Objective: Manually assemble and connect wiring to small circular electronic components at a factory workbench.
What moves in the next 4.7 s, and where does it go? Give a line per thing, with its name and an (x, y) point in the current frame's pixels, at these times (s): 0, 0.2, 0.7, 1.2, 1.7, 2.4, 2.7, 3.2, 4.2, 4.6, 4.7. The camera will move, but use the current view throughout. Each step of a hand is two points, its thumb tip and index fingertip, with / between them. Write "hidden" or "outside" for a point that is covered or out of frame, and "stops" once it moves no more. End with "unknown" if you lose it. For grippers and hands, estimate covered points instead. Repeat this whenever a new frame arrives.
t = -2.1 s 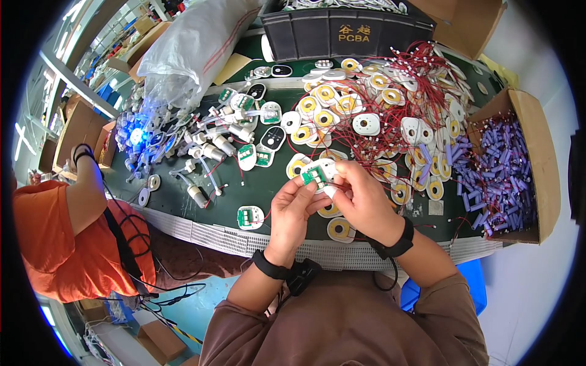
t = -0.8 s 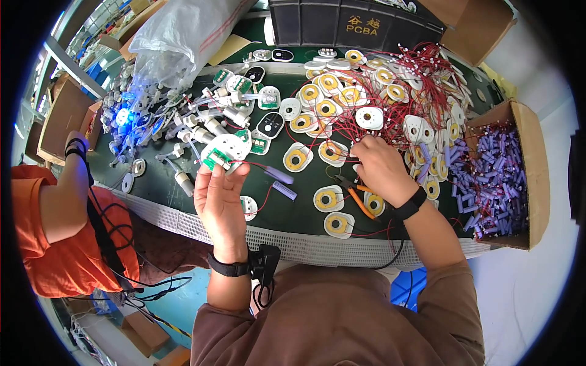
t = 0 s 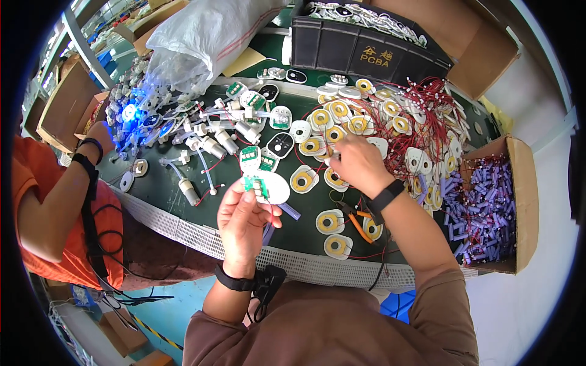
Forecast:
white oval cover with green circuit board: (266, 188) (289, 195) (359, 215) (374, 222) (364, 213) (339, 211) (339, 224) (330, 234) (330, 211) stops
purple battery with red lead: (268, 233) hidden hidden hidden hidden (322, 246) (323, 249) (320, 255) (325, 245) stops
left hand: (246, 191)/(257, 179) (270, 197)/(280, 184) (345, 223)/(350, 206) (361, 233)/(373, 224) (355, 224)/(361, 211) (329, 207)/(334, 194) (333, 216)/(336, 210) (333, 215)/(333, 211) (322, 214)/(325, 203) stops
right hand: (340, 156)/(342, 151) (345, 146)/(344, 143) (372, 137)/(362, 128) (342, 190)/(333, 191) (369, 196)/(362, 177) (364, 205)/(363, 196) (353, 213)/(352, 201) (350, 219)/(348, 209) (348, 215)/(350, 200) (345, 215)/(346, 200) (343, 216)/(344, 200)

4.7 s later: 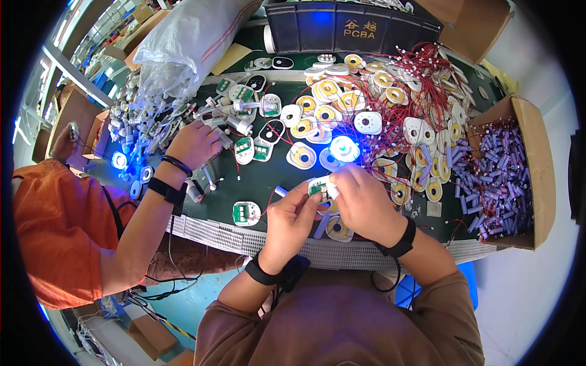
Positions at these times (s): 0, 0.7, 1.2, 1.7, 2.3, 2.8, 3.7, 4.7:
white oval cover with green circuit board: (322, 189) (219, 51) (113, 49) hidden hidden hidden hidden hidden
white oval cover with green circuit board: (244, 150) (244, 150) (244, 150) (244, 150) (244, 150) (244, 150) (314, 184) (319, 207)
white and yellow wired LED disc: (344, 148) (313, 126) (165, 114) (194, 109) stops
white and yellow wired LED disc: (301, 156) (301, 156) (301, 156) (301, 156) (301, 156) (309, 176) hidden (318, 179)
purple battery with red lead: (321, 227) (249, 76) (154, 82) hidden hidden hidden hidden hidden
left hand: (317, 196)/(318, 183) (201, 68)/(214, 58) (112, 56)/(120, 48) (190, 106)/(182, 96) (240, 146)/(244, 134) (309, 211)/(319, 202) (311, 186)/(315, 171) (316, 190)/(323, 192)
right hand: (337, 196)/(335, 180) (371, 180)/(370, 163) (366, 190)/(362, 176) (360, 194)/(357, 185) (353, 176)/(345, 167) (340, 147)/(324, 139) (339, 177)/(338, 166) (341, 196)/(338, 186)

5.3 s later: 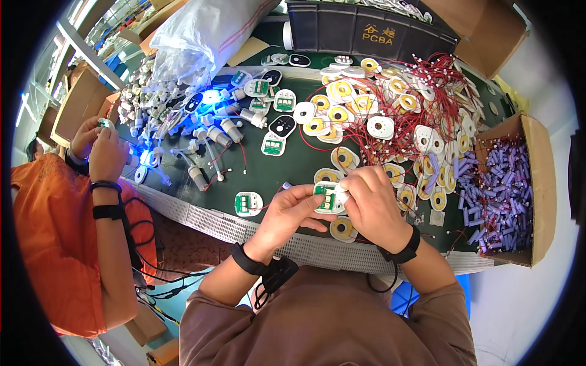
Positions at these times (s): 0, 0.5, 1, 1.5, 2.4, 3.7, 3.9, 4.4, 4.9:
white oval cover with green circuit board: (330, 198) (324, 194) (320, 195) (293, 154) (203, 136) (316, 192) (315, 189) (336, 194) (327, 199)
white and yellow wired LED disc: (328, 178) (328, 178) (328, 178) (328, 178) (271, 159) (310, 169) stops
left hand: (319, 196)/(329, 191) (317, 196)/(323, 188) (314, 195)/(323, 190) (289, 160)/(295, 150) (192, 148)/(201, 142) (300, 192)/(310, 189) (299, 191)/(308, 187) (326, 196)/(333, 186) (328, 203)/(328, 196)
right hand: (348, 198)/(345, 183) (343, 197)/(341, 182) (339, 195)/(335, 182) (334, 172)/(332, 151) (284, 212)/(282, 204) (430, 196)/(424, 188) (437, 197)/(432, 189) (359, 199)/(357, 179) (345, 201)/(345, 193)

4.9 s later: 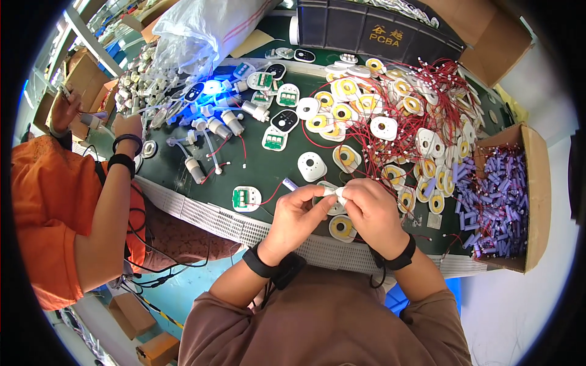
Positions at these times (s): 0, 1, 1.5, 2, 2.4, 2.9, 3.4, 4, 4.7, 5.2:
white oval cover with green circuit board: (330, 197) (328, 194) (322, 190) (326, 190) (324, 189) (323, 185) (320, 183) (268, 125) hidden hidden
white and yellow wired LED disc: (311, 167) (311, 167) (311, 167) (311, 167) (311, 167) (311, 167) (311, 167) (309, 160) (196, 114) (191, 122)
left hand: (330, 201)/(330, 194) (321, 199)/(325, 187) (314, 195)/(317, 185) (319, 198)/(317, 181) (318, 197)/(319, 184) (315, 194)/(318, 183) (308, 191)/(314, 183) (253, 139)/(260, 128) (175, 94)/(171, 92) (292, 165)/(298, 159)
right hand: (347, 200)/(348, 192) (342, 202)/(347, 190) (339, 205)/(342, 196) (341, 203)/(345, 194) (342, 202)/(343, 191) (335, 200)/(339, 188) (334, 201)/(340, 179) (355, 194)/(366, 163) (403, 193)/(404, 178) (472, 204)/(476, 200)

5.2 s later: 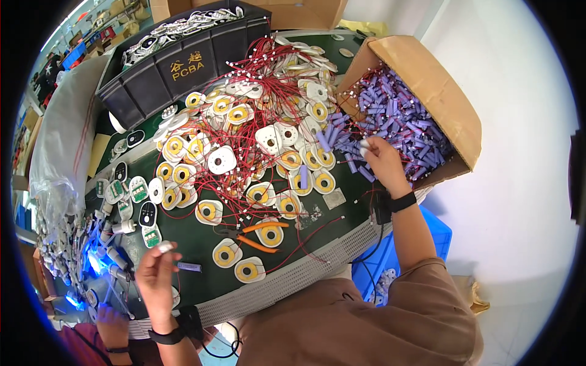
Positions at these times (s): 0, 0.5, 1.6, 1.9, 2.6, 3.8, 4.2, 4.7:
white oval cover with green circuit board: (138, 189) (138, 189) (149, 219) (200, 255) (211, 262) (213, 257) (212, 255) (208, 251)
left hand: (167, 255)/(168, 246) (167, 241)/(165, 235) (156, 214)/(141, 200) (201, 250)/(202, 239) (219, 270)/(214, 261) (216, 268)/(213, 253) (215, 268)/(211, 252) (212, 261)/(207, 248)
right hand: (364, 151)/(365, 144) (339, 101)/(337, 87) (221, 212)/(217, 205) (222, 234)/(217, 227) (232, 256)/(226, 251) (236, 258)/(226, 251) (235, 258)/(227, 253) (230, 259)/(217, 248)

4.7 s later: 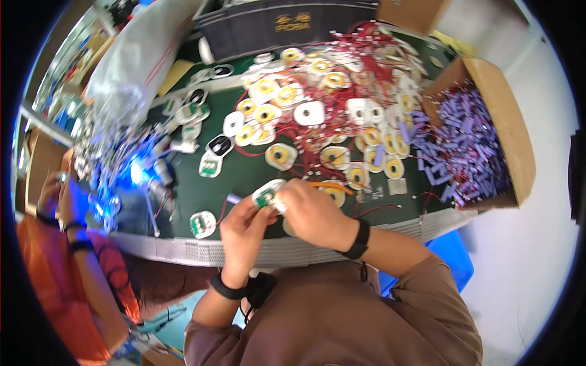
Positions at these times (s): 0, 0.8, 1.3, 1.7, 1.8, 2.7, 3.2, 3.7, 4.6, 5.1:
white oval cover with green circuit board: (270, 196) (259, 156) (268, 161) (268, 161) (268, 161) (270, 162) stops
left hand: (269, 208)/(268, 193) (252, 168)/(258, 156) (256, 171)/(265, 158) (256, 171)/(264, 159) (255, 170)/(263, 158) (261, 170)/(268, 160) stops
right hand: (288, 211)/(281, 196) (334, 160)/(329, 154) (328, 163)/(323, 156) (321, 170)/(314, 160) (322, 168)/(315, 159) (317, 169)/(312, 163) (317, 170)/(311, 164) stops

